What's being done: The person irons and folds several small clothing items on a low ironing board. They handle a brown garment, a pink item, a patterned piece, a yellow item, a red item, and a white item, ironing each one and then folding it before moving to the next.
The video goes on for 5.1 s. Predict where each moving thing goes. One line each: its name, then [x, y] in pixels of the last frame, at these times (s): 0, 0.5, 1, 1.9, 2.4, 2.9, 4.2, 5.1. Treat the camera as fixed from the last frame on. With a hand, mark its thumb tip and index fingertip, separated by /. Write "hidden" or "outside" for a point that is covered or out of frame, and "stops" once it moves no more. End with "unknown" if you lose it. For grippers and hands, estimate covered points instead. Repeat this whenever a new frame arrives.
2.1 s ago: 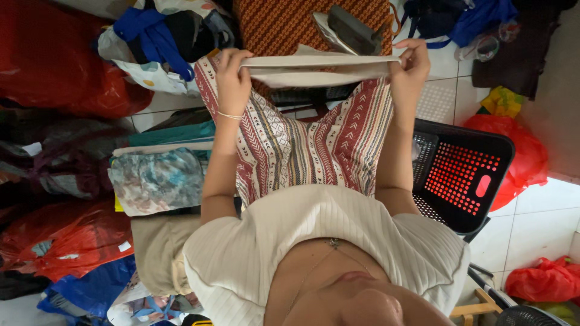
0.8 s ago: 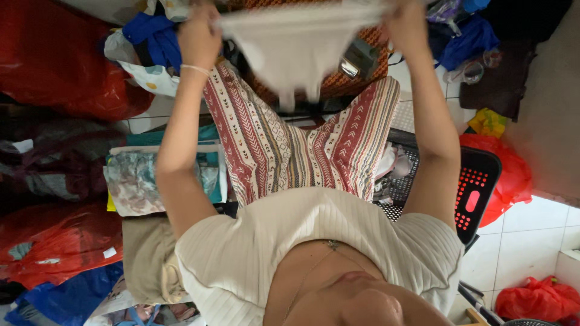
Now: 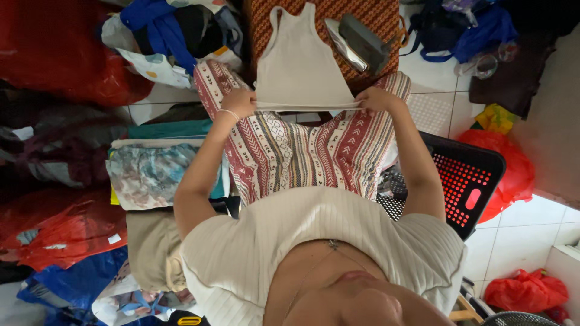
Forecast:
white tank top: [301, 65] [291, 38] [290, 41] [300, 38] [258, 34] [294, 36] [300, 41] [305, 50]
left hand: [254, 103]/[255, 100] [259, 35]/[248, 25] [265, 56]/[255, 57] [248, 41]/[229, 16] [292, 47]/[288, 17] [265, 32]/[254, 5] [242, 46]/[238, 25] [242, 48]/[232, 46]
right hand: [358, 104]/[356, 106] [335, 30]/[345, 13] [323, 56]/[328, 53] [368, 33]/[366, 25] [302, 73]/[307, 66] [310, 72]/[306, 69] [364, 37]/[363, 43] [368, 49]/[379, 48]

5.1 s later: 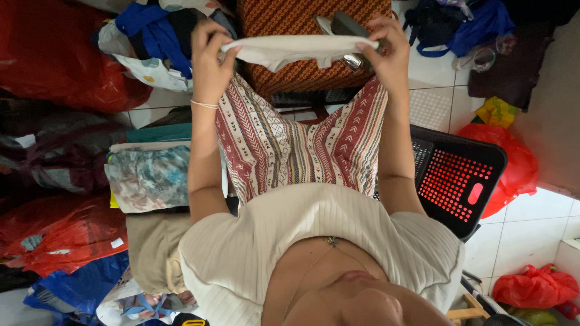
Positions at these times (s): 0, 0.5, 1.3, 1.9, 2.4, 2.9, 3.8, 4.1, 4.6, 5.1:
white tank top: [297, 50] [299, 61] [305, 75] [292, 25] [294, 84] [297, 39] [296, 58] stops
left hand: [235, 50]/[225, 48] [302, 67]/[300, 70] [284, 77]/[283, 68] [273, 52]/[285, 40] [285, 111]/[290, 104] [272, 43]/[281, 31] [292, 94]/[292, 80] [286, 94]/[287, 84] [292, 94]/[290, 92] [272, 67]/[267, 62]
right hand: [361, 46]/[371, 44] [304, 64]/[308, 61] [320, 66]/[321, 58] [319, 46]/[308, 37] [310, 100]/[311, 101] [319, 36]/[317, 30] [304, 61]/[305, 42] [309, 56]/[308, 46] [311, 76]/[314, 60] [293, 103]/[275, 84]

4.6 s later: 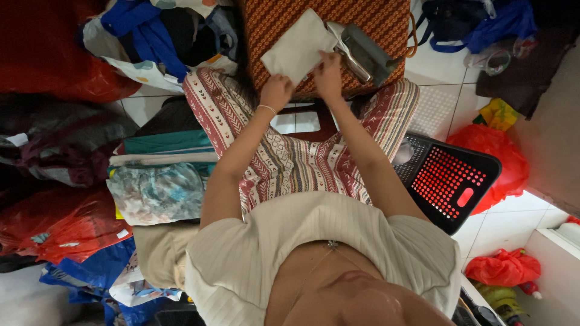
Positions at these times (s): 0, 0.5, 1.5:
white tank top: [299, 47] [302, 46] [303, 65]
left hand: [295, 82]/[292, 79] [273, 53]/[268, 46] [296, 67]/[287, 41]
right hand: [315, 63]/[320, 45] [295, 90]/[276, 70] [316, 42]/[327, 36]

